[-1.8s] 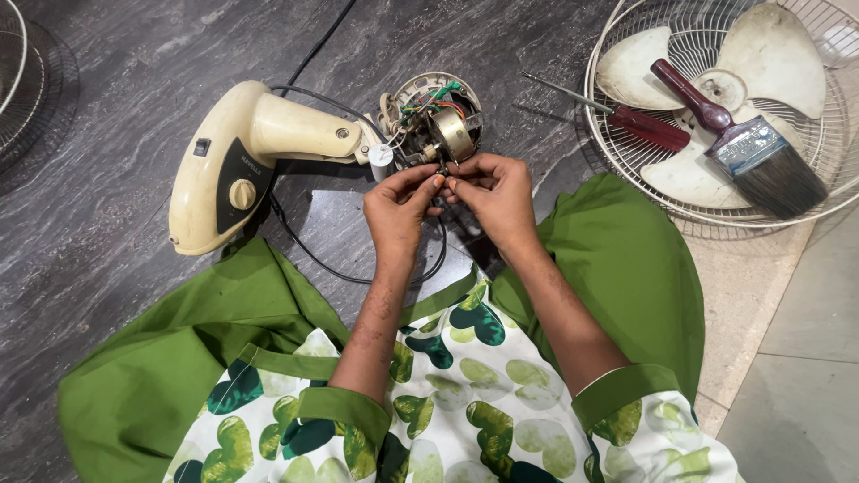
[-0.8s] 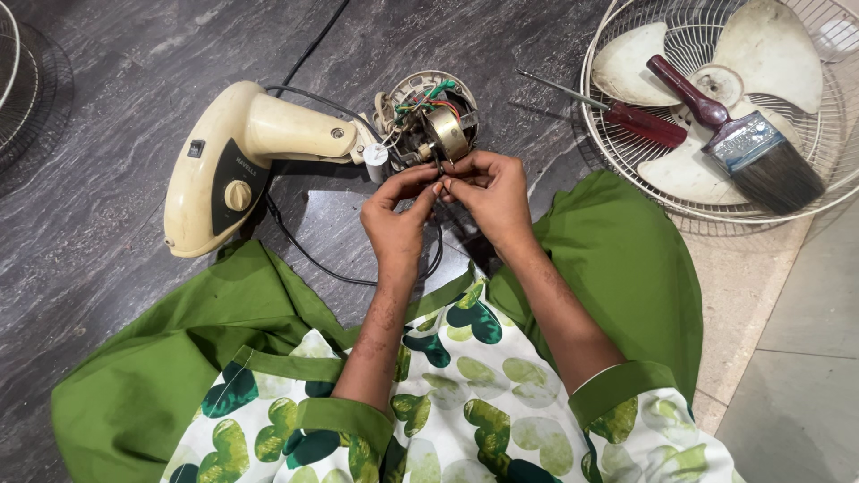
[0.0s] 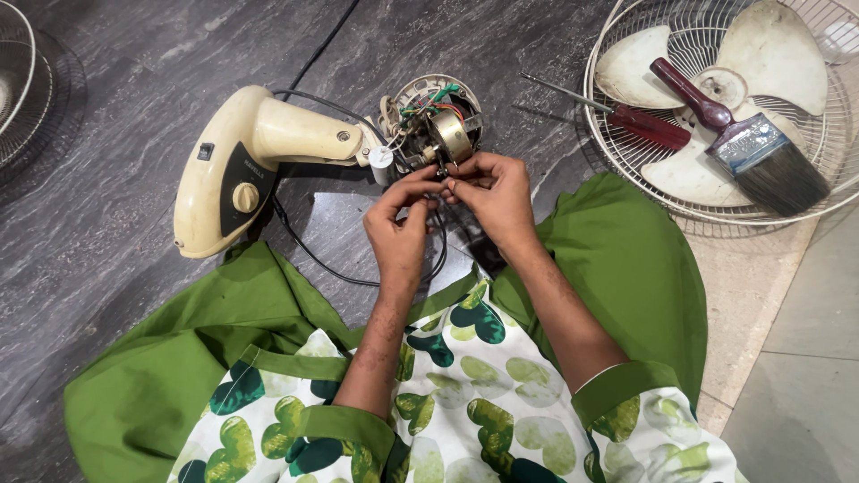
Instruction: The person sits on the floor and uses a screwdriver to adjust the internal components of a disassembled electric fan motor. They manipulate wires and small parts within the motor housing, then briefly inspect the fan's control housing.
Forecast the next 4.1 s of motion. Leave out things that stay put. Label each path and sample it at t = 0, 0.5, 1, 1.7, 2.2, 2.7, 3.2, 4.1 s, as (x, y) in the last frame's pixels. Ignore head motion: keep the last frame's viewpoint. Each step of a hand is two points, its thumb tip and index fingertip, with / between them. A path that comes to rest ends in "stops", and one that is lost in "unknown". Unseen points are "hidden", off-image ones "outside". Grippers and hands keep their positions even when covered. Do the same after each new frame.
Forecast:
left hand: (420, 203)/(436, 187) (422, 219)/(440, 214) (420, 216)/(437, 215) (416, 227)/(428, 230) (415, 229)/(429, 234) (421, 231)/(429, 237) (420, 238)/(428, 249) (430, 233)/(432, 236)

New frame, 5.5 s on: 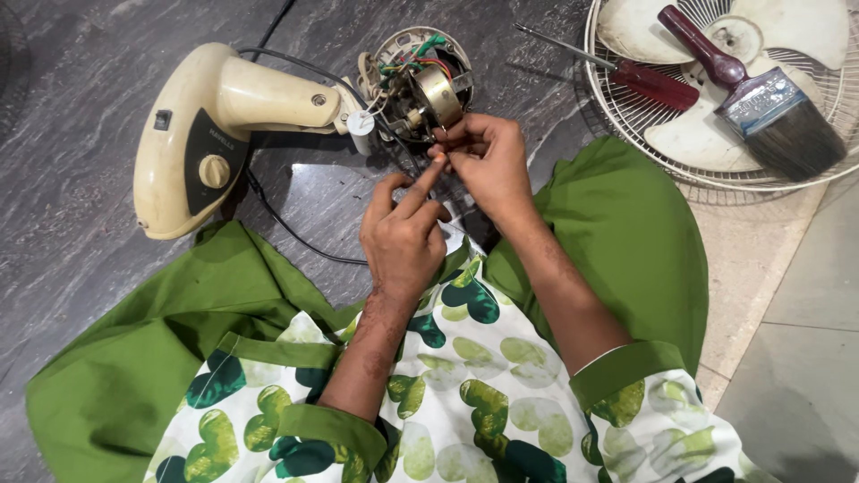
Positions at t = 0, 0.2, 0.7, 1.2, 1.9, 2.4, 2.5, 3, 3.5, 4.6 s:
left hand: (429, 218)/(434, 217) (415, 212)/(428, 208) (425, 217)/(432, 214) (438, 211)/(434, 219) (432, 146)/(442, 148) (432, 146)/(430, 139) (430, 147)/(428, 141) (434, 139)/(435, 136) (431, 143)/(432, 140) (441, 139)/(440, 135)

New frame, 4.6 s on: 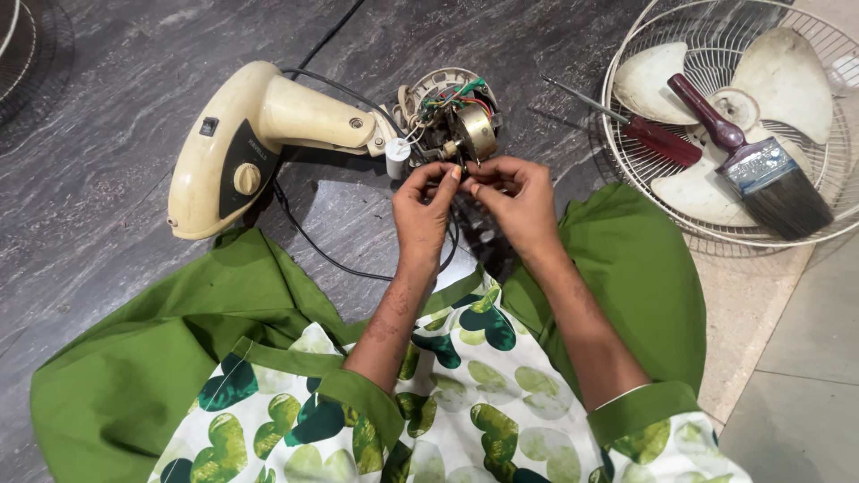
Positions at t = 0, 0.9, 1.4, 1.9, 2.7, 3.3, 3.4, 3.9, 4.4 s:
right hand: (471, 181)/(469, 168) (470, 168)/(472, 176) (468, 171)/(470, 172) (467, 170)/(466, 178) (471, 170)/(471, 173) (469, 171)/(467, 170) (468, 171)/(467, 168) (467, 165)/(466, 161) (464, 156)/(465, 150)

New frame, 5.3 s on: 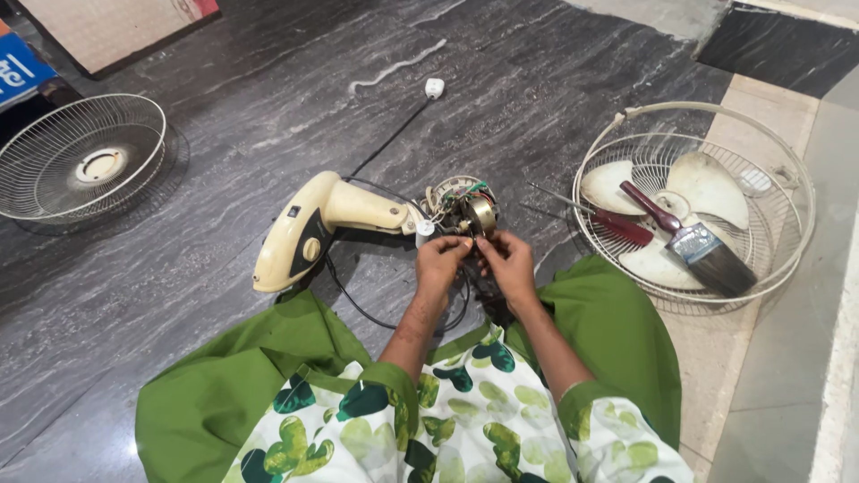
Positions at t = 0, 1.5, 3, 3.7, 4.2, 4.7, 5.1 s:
left hand: (473, 236)/(472, 236) (478, 222)/(479, 221) (480, 257)/(471, 223) (479, 217)/(472, 214) (505, 260)/(490, 225) (467, 250)/(460, 233) (473, 225)/(474, 225)
right hand: (472, 227)/(470, 232) (467, 224)/(469, 228) (480, 226)/(481, 228) (476, 222)/(480, 222) (486, 217)/(494, 215) (485, 218)/(485, 209) (479, 226)/(477, 220)

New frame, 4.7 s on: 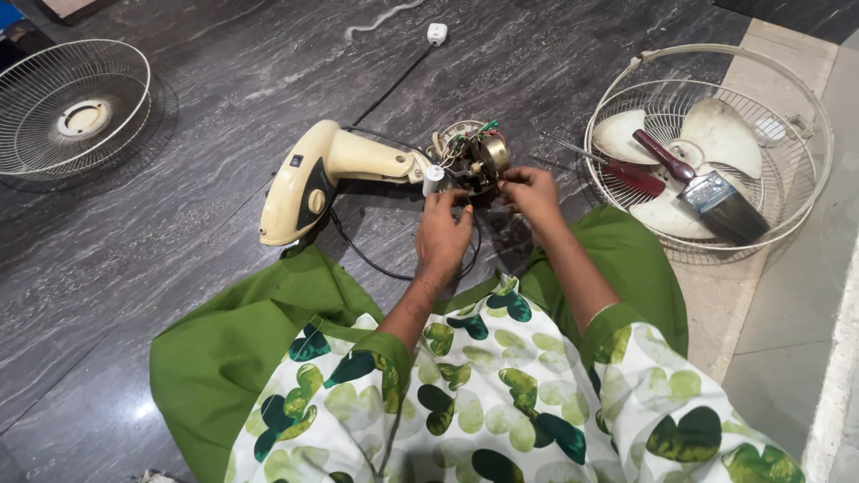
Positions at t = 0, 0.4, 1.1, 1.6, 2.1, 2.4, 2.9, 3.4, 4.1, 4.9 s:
red-handled screwdriver: (612, 168) (612, 168) (612, 168) (612, 168) (612, 168) (612, 168) (613, 176) (615, 179) (607, 145) (492, 195)
left hand: (472, 207)/(465, 190) (478, 181)/(479, 181) (482, 169)/(483, 173) (455, 189)/(445, 168) (481, 182)/(472, 167) (476, 186)/(468, 172) (472, 196)/(470, 176) (474, 198)/(470, 181) (472, 198)/(472, 174) (312, 223)/(270, 216)
right hand: (490, 173)/(490, 164) (485, 182)/(482, 175) (480, 170)/(485, 181) (522, 142)/(533, 125) (492, 200)/(502, 190) (514, 188)/(521, 173) (620, 186)/(622, 158) (626, 193)/(640, 163) (610, 165)/(623, 160) (504, 221)/(514, 200)

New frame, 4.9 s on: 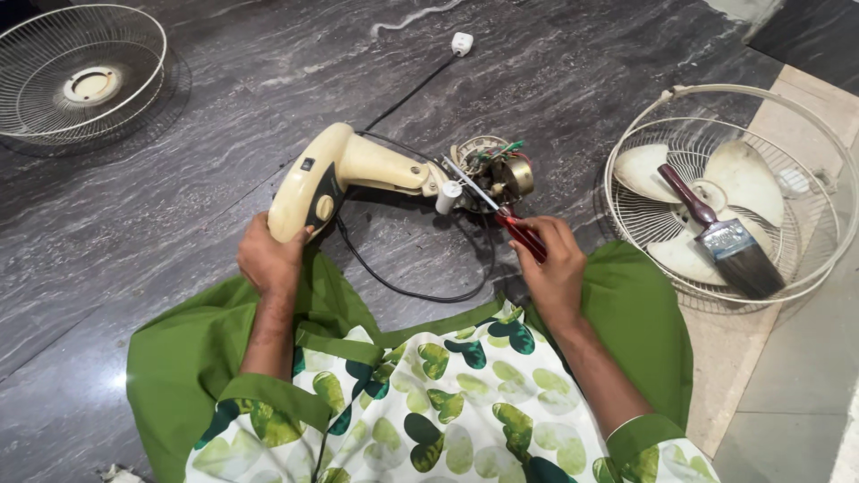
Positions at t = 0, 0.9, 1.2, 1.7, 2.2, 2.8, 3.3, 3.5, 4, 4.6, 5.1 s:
cream fan body with exposed motor: (385, 168) (418, 164) (429, 157) (451, 183) (470, 190) (496, 202) (493, 211) (490, 215) (458, 209) (468, 226) (469, 226)
red-handled screwdriver: (505, 216) (533, 200) (534, 202) (490, 198) (532, 205) (553, 186) (540, 205) (537, 209) (505, 197) (544, 235) (623, 251)
left hand: (315, 219)/(273, 207) (368, 237)/(333, 222) (386, 250)/(348, 223) (432, 299)/(433, 279) (451, 319)/(463, 300) (480, 349)/(484, 310) (454, 268)/(449, 245) (458, 271)/(454, 248) (436, 273)/(425, 251) (447, 273)/(451, 263) (449, 274)/(452, 263)
right hand: (512, 240)/(524, 221) (534, 234)/(549, 211) (527, 238)/(547, 201) (492, 215)/(481, 212) (552, 219)/(517, 222) (528, 238)/(523, 209) (519, 253)/(517, 227) (514, 258)/(513, 236) (485, 246)/(486, 223) (565, 267)/(568, 226) (716, 271)/(747, 257)

